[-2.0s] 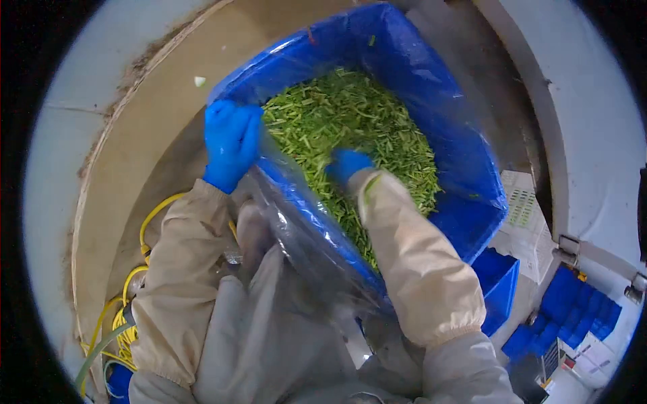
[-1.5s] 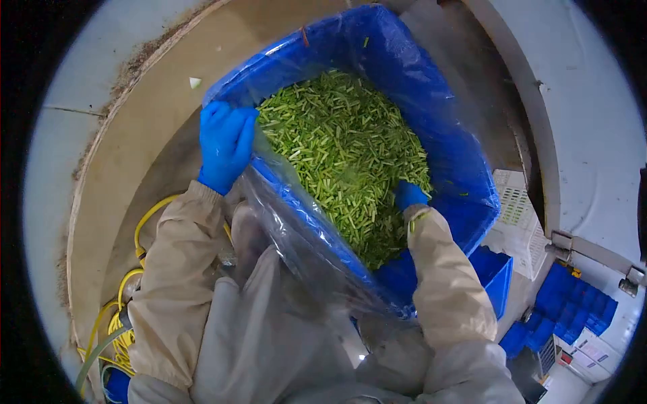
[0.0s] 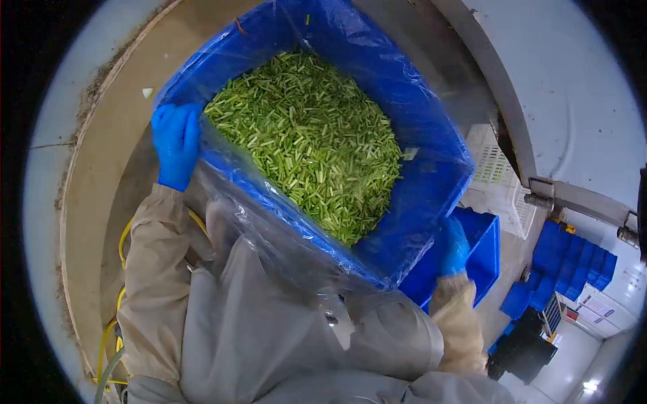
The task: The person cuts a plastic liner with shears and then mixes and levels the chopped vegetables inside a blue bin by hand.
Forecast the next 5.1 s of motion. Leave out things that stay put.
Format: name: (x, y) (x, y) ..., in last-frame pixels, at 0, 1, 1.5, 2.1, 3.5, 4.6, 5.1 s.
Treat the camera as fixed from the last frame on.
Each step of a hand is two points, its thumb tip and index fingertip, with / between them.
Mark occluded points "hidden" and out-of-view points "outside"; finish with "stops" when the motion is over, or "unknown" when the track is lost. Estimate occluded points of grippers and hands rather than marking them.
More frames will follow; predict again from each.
right hand: (448, 227)/(445, 219) (360, 167)/(367, 161) (391, 162)/(393, 164) (394, 179)/(392, 168) (377, 132)/(380, 132) (439, 225)/(438, 216) (379, 172)/(382, 174)

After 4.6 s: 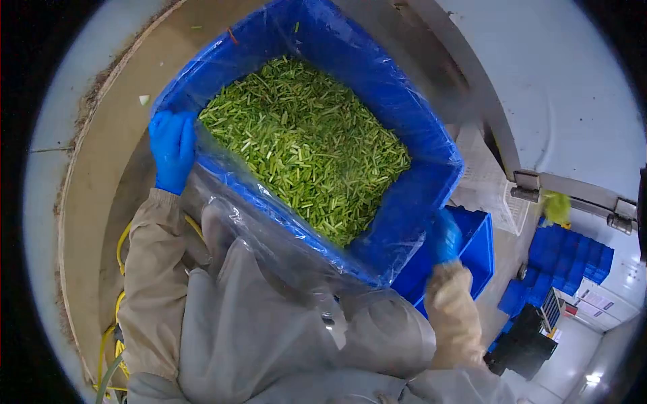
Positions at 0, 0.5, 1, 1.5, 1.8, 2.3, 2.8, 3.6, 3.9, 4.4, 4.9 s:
pile of chopped green vegetables: (306, 144) (299, 145) (299, 142) (297, 141) (294, 141) (292, 140) (290, 119) (286, 133) (280, 130) (289, 131) (297, 133)
right hand: (429, 223)/(428, 214) (369, 173)/(373, 175) (367, 164)/(369, 162) (371, 140)/(373, 134) (380, 127)/(381, 120) (347, 116)/(357, 110) (271, 140)/(271, 131) (289, 94)/(297, 81) (279, 85)/(291, 79) (296, 77)/(303, 71) (266, 110)/(276, 97)

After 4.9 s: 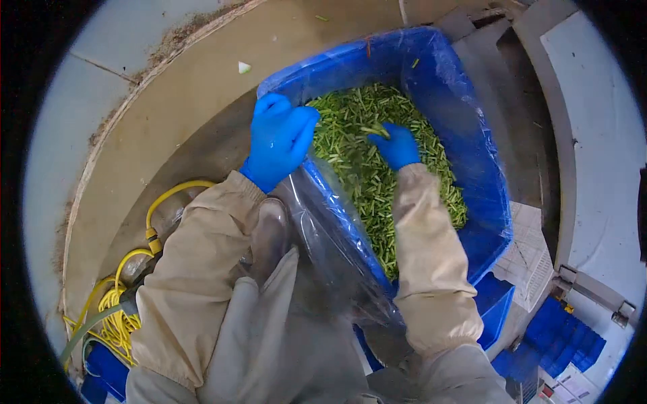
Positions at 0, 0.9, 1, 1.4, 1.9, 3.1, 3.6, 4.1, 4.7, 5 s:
pile of chopped green vegetables: (376, 160) (376, 160) (376, 160) (376, 160) (376, 160) (383, 176) (385, 178) (390, 176) (396, 172) (400, 168)
small bunch of green stalk and leaf scraps: (376, 130) (347, 122) (364, 128) (488, 332) hidden hidden hidden hidden hidden hidden
right hand: (369, 135)/(378, 125) (345, 130)/(350, 119) (359, 129)/(363, 121) (478, 326)/(480, 322) (435, 232)/(438, 225) (430, 220)/(436, 217) (434, 220)/(438, 216) (387, 231)/(395, 227) (371, 189)/(376, 183) (357, 188)/(355, 180)

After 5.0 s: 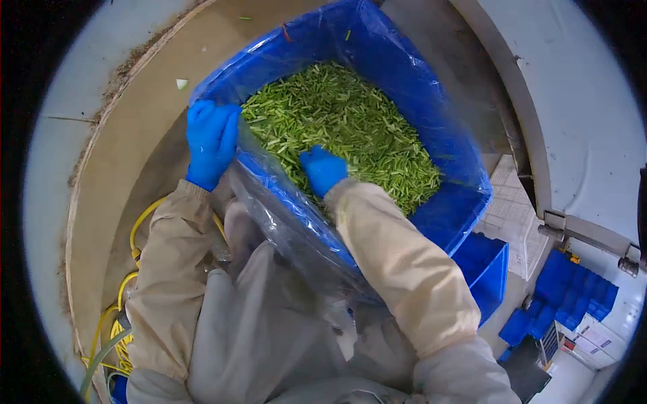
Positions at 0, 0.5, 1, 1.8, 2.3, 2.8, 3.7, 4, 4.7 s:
pile of chopped green vegetables: (341, 139) (341, 151) (339, 149) (329, 130) (329, 130) (329, 130) (332, 130) (340, 136) (340, 147)
green leafy scrap: hidden hidden hidden (335, 143) (293, 96) (292, 89) (288, 141) (305, 139) hidden
right hand: (310, 170)/(307, 162) (403, 193)/(405, 190) (350, 175)/(365, 162) (330, 151)/(333, 146) (279, 111)/(285, 110) (282, 101)/(290, 100) (293, 151)/(299, 140) (302, 147)/(305, 138) (367, 163)/(379, 152)

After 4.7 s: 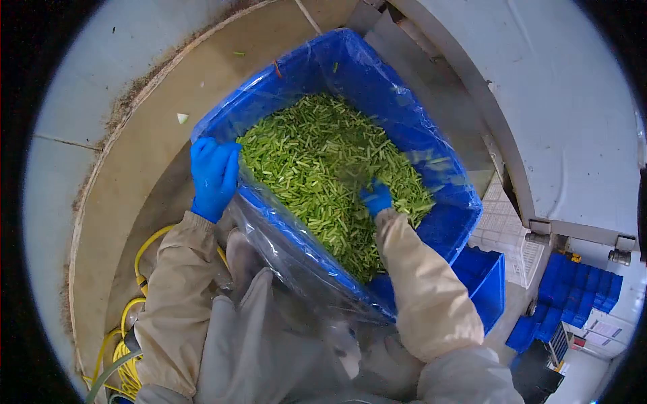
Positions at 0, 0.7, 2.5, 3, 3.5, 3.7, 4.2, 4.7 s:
pile of chopped green vegetables: (334, 177) (334, 178) (482, 398) stops
right hand: (360, 190)/(370, 179) (372, 199)/(385, 190) (416, 359)/(424, 351) (372, 339)/(376, 332) (396, 367)/(393, 361) (394, 367)/(391, 362) (406, 364)/(403, 358) (396, 366)/(393, 361)

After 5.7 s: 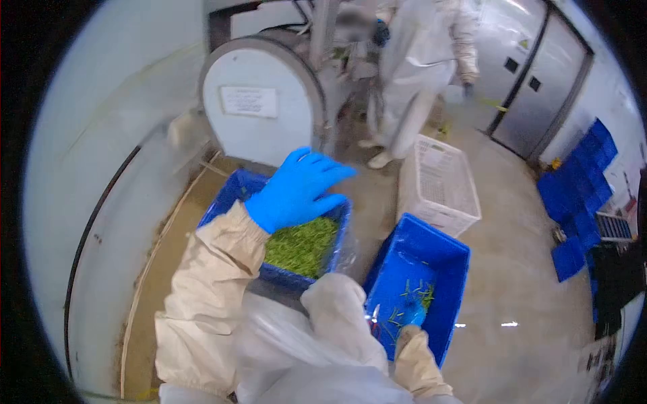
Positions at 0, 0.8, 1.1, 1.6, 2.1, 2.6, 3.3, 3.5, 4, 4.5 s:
pile of chopped green vegetables: (301, 247) (264, 232) (261, 231) (262, 229) (268, 232) (256, 224) (254, 226) (248, 222) (256, 226) (255, 226)
left hand: (331, 197)/(342, 170) (234, 233)/(231, 233) stops
right hand: (409, 302)/(406, 300) (313, 231)/(316, 228) (320, 229)/(323, 233) (319, 225)/(326, 226) (317, 235)/(322, 234) (288, 236)/(292, 231) (282, 240)/(283, 236) (286, 233)/(289, 229) (301, 246)/(304, 242) (295, 234)/(300, 225)

